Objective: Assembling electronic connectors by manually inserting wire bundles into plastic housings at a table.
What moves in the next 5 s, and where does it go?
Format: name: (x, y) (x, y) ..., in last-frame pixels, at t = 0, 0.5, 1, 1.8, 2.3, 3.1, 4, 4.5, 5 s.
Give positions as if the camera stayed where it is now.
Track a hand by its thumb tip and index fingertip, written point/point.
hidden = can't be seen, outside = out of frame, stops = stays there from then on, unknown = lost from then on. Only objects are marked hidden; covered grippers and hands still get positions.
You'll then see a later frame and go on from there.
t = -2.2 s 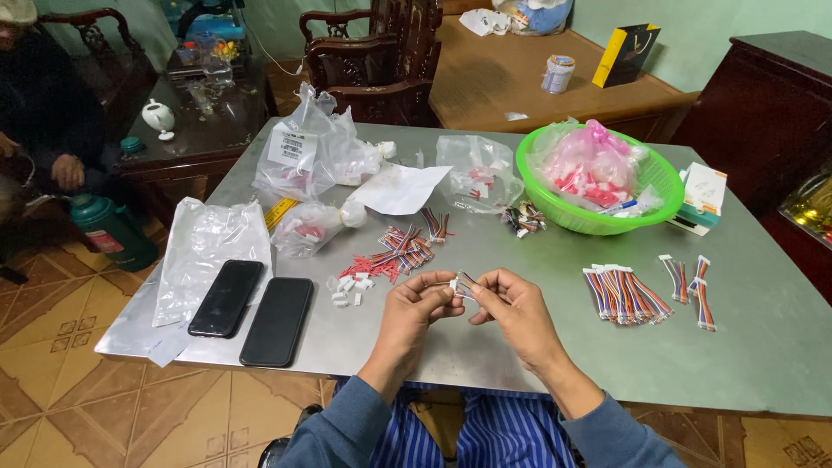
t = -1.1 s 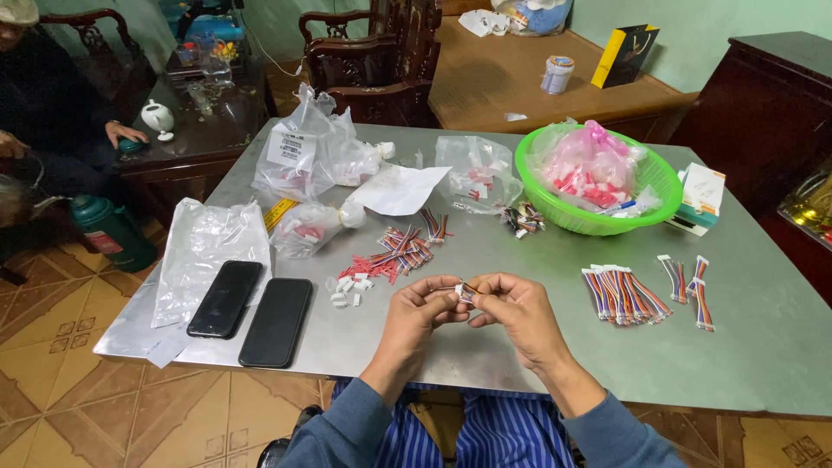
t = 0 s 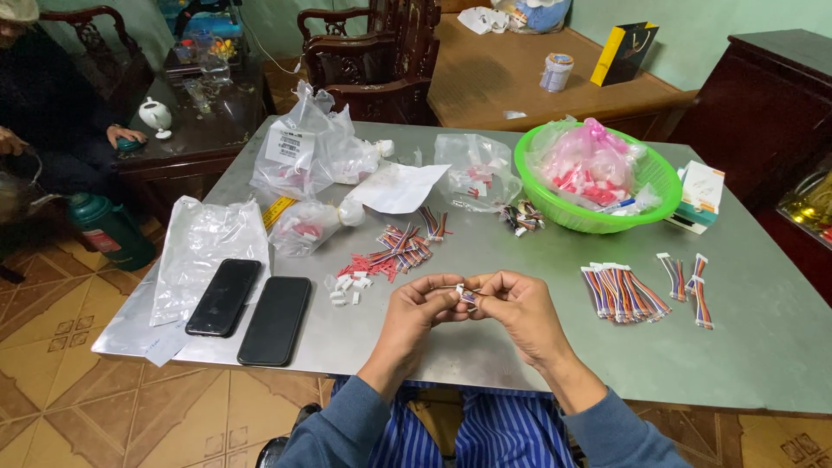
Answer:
right hand: (476, 305)/(478, 304) (474, 306)/(476, 304) (474, 307)/(476, 306) (473, 296)/(478, 299) (471, 292)/(477, 293) (472, 294)/(476, 296) (475, 299)/(475, 299) (467, 295)/(467, 296) (464, 292)/(465, 290)

